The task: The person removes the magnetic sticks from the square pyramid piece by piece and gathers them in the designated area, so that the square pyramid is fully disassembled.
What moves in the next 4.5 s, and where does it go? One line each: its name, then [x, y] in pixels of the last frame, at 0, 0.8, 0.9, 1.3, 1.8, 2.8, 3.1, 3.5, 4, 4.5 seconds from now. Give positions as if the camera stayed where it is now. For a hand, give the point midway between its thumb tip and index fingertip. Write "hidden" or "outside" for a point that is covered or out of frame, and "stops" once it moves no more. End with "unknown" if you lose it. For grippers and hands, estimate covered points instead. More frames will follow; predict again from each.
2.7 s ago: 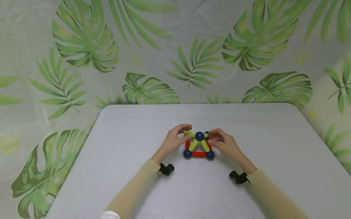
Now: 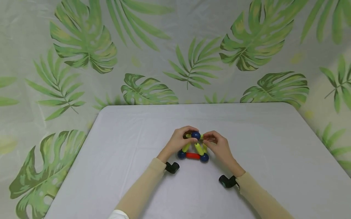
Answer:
blue magnetic ball: [196, 136] [198, 134] [198, 134] [196, 135] [198, 138] [185, 123] [185, 120] [183, 116] stops
blue magnetic ball: [182, 155] hidden hidden hidden hidden [183, 139] stops
blue magnetic ball: [205, 158] [188, 157] [185, 156] [183, 156] [182, 156] [183, 160] stops
red magnetic stick: [193, 156] [184, 151] hidden hidden hidden [183, 148] stops
lime green magnetic stick: [205, 148] [198, 154] [196, 154] [194, 156] [193, 158] [195, 161] stops
lime green magnetic stick: [186, 147] hidden hidden hidden hidden [187, 138] stops
lime green magnetic stick: [200, 149] [189, 149] stops
lime green magnetic stick: [202, 137] [202, 142] [202, 143] [200, 147] [200, 151] stops
left hand: [200, 135] [201, 134] [202, 135] [201, 135] [202, 137] [189, 122] [189, 119] [187, 115] stops
right hand: [205, 138] [204, 142] [203, 143] [202, 148] [205, 139] stops

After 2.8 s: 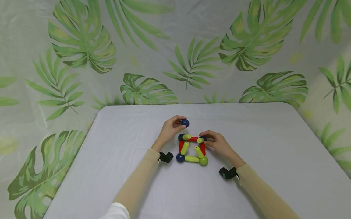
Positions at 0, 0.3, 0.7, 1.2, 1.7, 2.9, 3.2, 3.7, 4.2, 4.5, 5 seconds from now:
blue magnetic ball: [185, 123] [184, 120] [183, 116] stops
lime green magnetic stick: [186, 137] [186, 137] [186, 137] [186, 137] [186, 137] [188, 138] [182, 132] [156, 121] stops
left hand: [188, 122] [188, 119] [186, 115] [187, 114] [184, 114] [192, 138] [185, 133] [159, 121] [158, 120] [157, 119] [186, 149]

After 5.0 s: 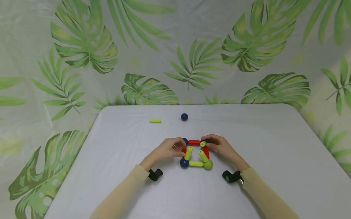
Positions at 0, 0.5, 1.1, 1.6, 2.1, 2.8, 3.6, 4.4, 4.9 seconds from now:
lime green magnetic stick: [189, 153] [189, 153] [173, 141] [157, 127] [155, 124] stops
lime green magnetic stick: [203, 144] [203, 144] [203, 144] [203, 144] [203, 144] [203, 144] [199, 142] [156, 130] [155, 128]
left hand: [187, 149] [191, 153] [176, 141] [158, 127] [156, 124] [176, 129] [198, 142] [156, 129] [154, 127]

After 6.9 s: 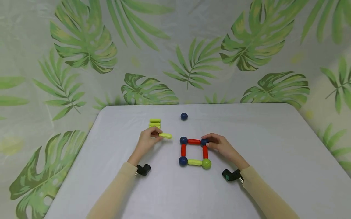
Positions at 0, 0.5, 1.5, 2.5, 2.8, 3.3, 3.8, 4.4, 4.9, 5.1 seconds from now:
blue magnetic ball: [184, 141] [184, 141] [184, 141] [185, 126] [189, 123] [189, 121] [191, 124] stops
red magnetic stick: [194, 142] [194, 142] [194, 142] [194, 142] [194, 142] [194, 142] [194, 142] [187, 138] [154, 135] [154, 135]
lime green magnetic stick: [165, 136] [155, 132] stops
left hand: [166, 135] [154, 131] [186, 138] [189, 125] [193, 122] [193, 120] [194, 136] [186, 138] [155, 135] [154, 134]

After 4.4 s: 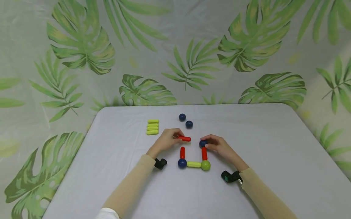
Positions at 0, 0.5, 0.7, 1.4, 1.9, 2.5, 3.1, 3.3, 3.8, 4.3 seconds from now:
blue magnetic ball: [182, 163] [182, 163] [182, 163] [182, 163] [182, 163] [182, 163] [182, 163] [182, 163] [183, 164] [178, 132]
red magnetic stick: [185, 139] [152, 136] stops
red magnetic stick: [183, 153] [183, 153] [183, 153] [183, 153] [181, 154] [155, 140] stops
left hand: [185, 138] [153, 136] [152, 135] [182, 147] [185, 150] [156, 140] [153, 138] [166, 143] [190, 166] [184, 132]

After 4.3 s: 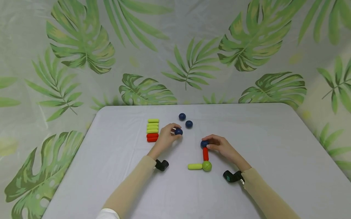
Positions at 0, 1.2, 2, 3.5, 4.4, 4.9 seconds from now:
blue magnetic ball: [205, 144] [205, 144] [205, 144] [209, 150] stops
lime green magnetic ball: [207, 166] [207, 166] [207, 166] [189, 157] [182, 139] [174, 118]
red magnetic stick: [206, 155] [206, 155] [206, 155] [199, 154] stops
lime green magnetic stick: [195, 167] [195, 167] [194, 165] [154, 143] [154, 143] hidden
left hand: [184, 132] [193, 144] [198, 164] [163, 141] [187, 139] [178, 117]
right hand: [206, 142] [206, 142] [206, 142] [210, 148] stops

